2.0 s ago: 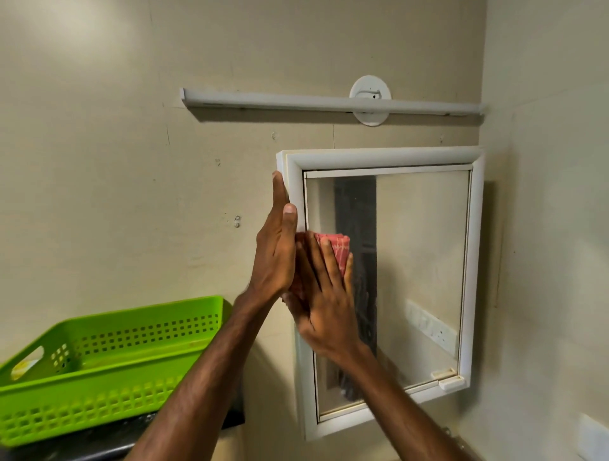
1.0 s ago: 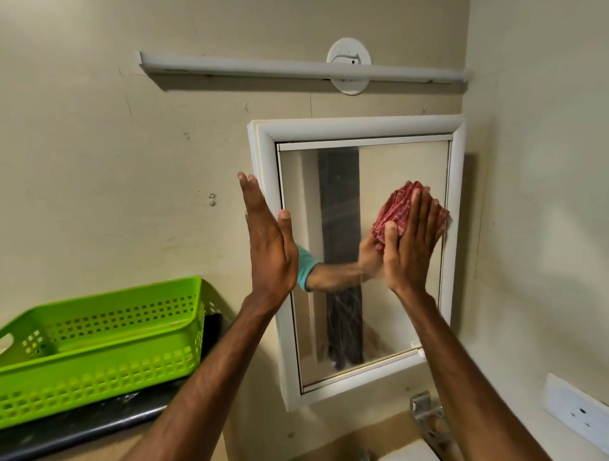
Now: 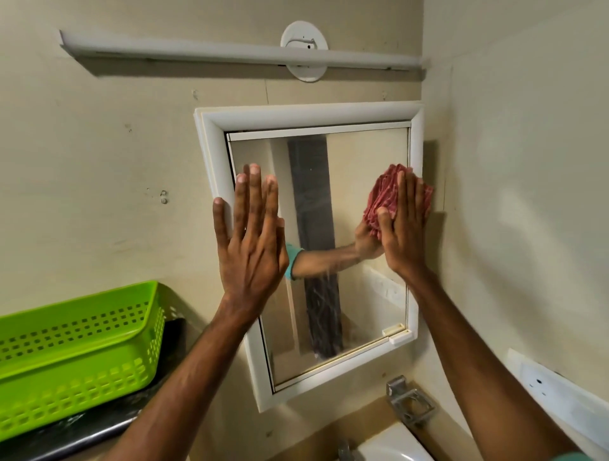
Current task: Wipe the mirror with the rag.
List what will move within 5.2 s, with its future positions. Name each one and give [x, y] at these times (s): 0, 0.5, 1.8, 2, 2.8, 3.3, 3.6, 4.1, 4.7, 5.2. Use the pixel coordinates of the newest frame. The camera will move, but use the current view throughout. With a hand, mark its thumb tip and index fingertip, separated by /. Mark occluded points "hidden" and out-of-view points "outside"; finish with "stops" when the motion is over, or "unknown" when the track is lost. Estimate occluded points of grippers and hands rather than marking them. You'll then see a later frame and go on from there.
red checked rag: [400, 200] [404, 216] [355, 256] [309, 280] [273, 301] [296, 309] [338, 296] [385, 278] [397, 282] [406, 295]
left hand: [278, 222]/[264, 181] [279, 222]/[268, 183] [256, 223]/[210, 188] [256, 225]/[210, 188] [267, 249]/[218, 210] [281, 268]/[223, 233] [296, 279]/[247, 235] [310, 278]/[254, 235] stops
right hand: [386, 206]/[406, 174] [392, 221]/[412, 191] [340, 266]/[361, 234] [288, 301]/[302, 263] [238, 333]/[255, 288] [262, 354]/[269, 311] [320, 315]/[336, 277] [367, 282]/[395, 258] [382, 287]/[406, 263] [394, 299]/[413, 277]

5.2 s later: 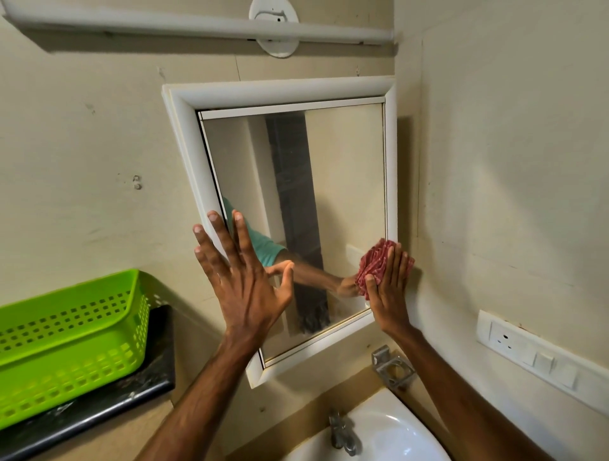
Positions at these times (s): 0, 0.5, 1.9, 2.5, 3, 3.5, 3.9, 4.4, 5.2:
red checked rag: [384, 268] [380, 270] [274, 328] [282, 350] [326, 320] [326, 317] [316, 327] [349, 305] [339, 328]
left hand: [292, 258]/[232, 217] [293, 259]/[232, 218] [233, 317]/[216, 242] [232, 318]/[221, 252] [232, 317]/[221, 253] [241, 310]/[219, 252] [263, 310]/[223, 256] [288, 300]/[242, 259] [300, 313]/[248, 272]
right hand: [374, 272]/[391, 251] [366, 274]/[390, 256] [233, 368]/[245, 329] [250, 383]/[266, 346] [315, 322]/[346, 312] [314, 309]/[349, 311] [302, 321]/[336, 321] [345, 306]/[370, 296] [328, 329]/[356, 323]

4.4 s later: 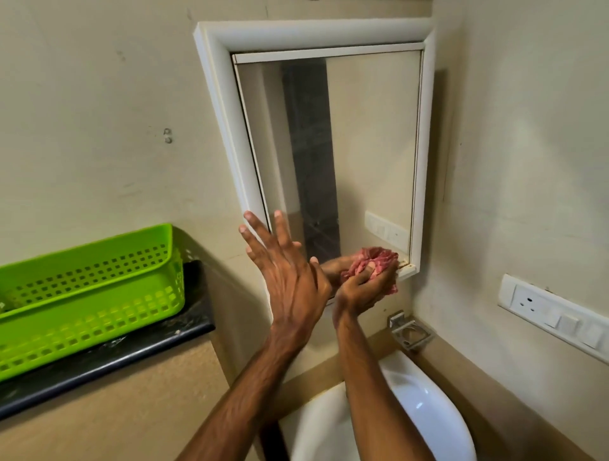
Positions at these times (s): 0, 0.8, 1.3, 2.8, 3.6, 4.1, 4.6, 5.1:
red checked rag: [373, 267] [362, 288] [361, 292] [412, 250] [405, 276] [395, 278] [389, 291] [332, 163]
left hand: [317, 257]/[274, 214] [329, 269]/[279, 227] [303, 277]/[259, 236] [339, 263]/[345, 226] [338, 265]/[347, 230] [342, 267]/[347, 233] [335, 272]/[344, 236] [278, 202]/[269, 159]
right hand: [369, 268]/[394, 259] [351, 289]/[379, 285] [354, 289]/[378, 290] [410, 254]/[433, 245] [411, 269]/[410, 269] [397, 272]/[403, 271] [392, 277]/[384, 283] [327, 175]/[343, 131]

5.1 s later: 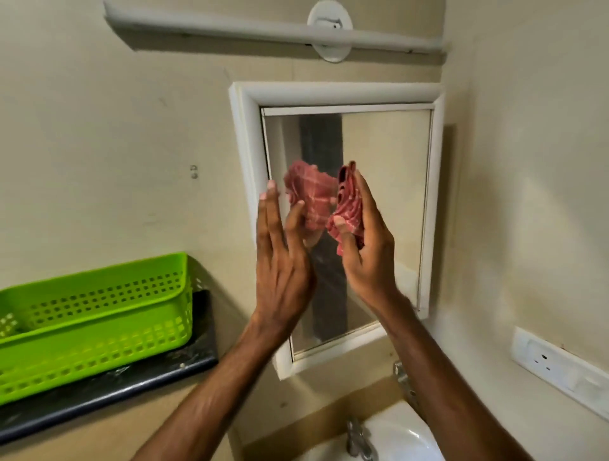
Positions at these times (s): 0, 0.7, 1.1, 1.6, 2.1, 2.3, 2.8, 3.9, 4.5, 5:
red checked rag: [348, 209] [282, 125] [312, 237] [329, 326] [345, 268] [349, 190] [340, 182] [392, 156] [401, 257] [414, 264]
left hand: [295, 241]/[290, 201] [252, 200]/[241, 169] [279, 218]/[247, 187] [286, 245]/[251, 209] [276, 244]/[248, 203] [266, 205]/[240, 162] [298, 191]/[282, 144] [306, 184]/[320, 130] [313, 192]/[332, 139] [322, 180]/[341, 132]
right hand: [343, 220]/[360, 181] [265, 148]/[268, 101] [280, 263]/[304, 226] [312, 329]/[343, 311] [338, 259]/[371, 257] [333, 181]/[373, 174] [310, 188]/[349, 167] [367, 138]/[409, 134] [383, 253]/[414, 249] [402, 237]/[427, 253]

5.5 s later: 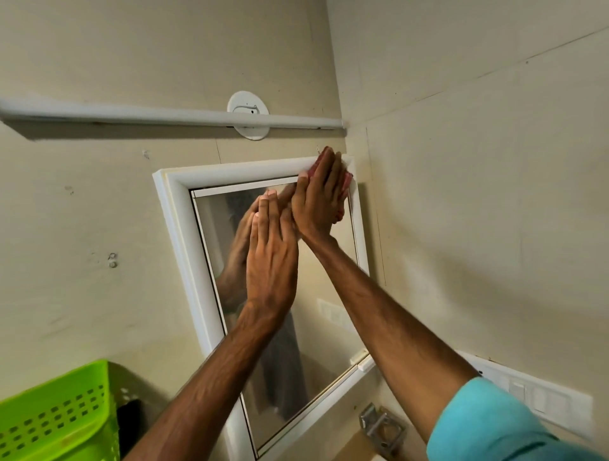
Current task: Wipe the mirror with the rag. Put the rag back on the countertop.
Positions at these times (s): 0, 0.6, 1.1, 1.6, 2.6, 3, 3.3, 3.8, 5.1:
red checked rag: [331, 181] [367, 291] [374, 332] [351, 397] [238, 421] [44, 417] outside outside [16, 413]
left hand: [280, 238]/[275, 198] [299, 260]/[297, 218] [329, 307]/[325, 267] [334, 334]/[324, 301] [208, 420]/[192, 385] outside outside outside outside
right hand: [306, 174]/[331, 154] [356, 290]/[377, 281] [362, 332]/[376, 323] [357, 366]/[360, 367] [259, 365]/[231, 361] [94, 366]/[46, 356] outside outside outside

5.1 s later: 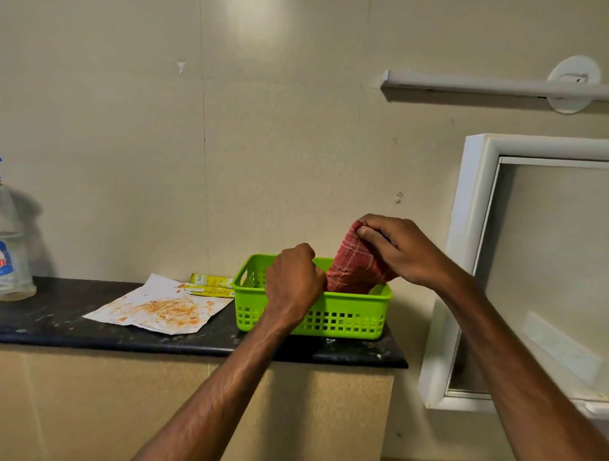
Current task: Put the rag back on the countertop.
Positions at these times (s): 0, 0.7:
red checked rag: [356, 264] [360, 318]
left hand: [311, 267]/[311, 256] [315, 255]/[322, 246]
right hand: [361, 228]/[355, 240] [350, 369]/[344, 342]

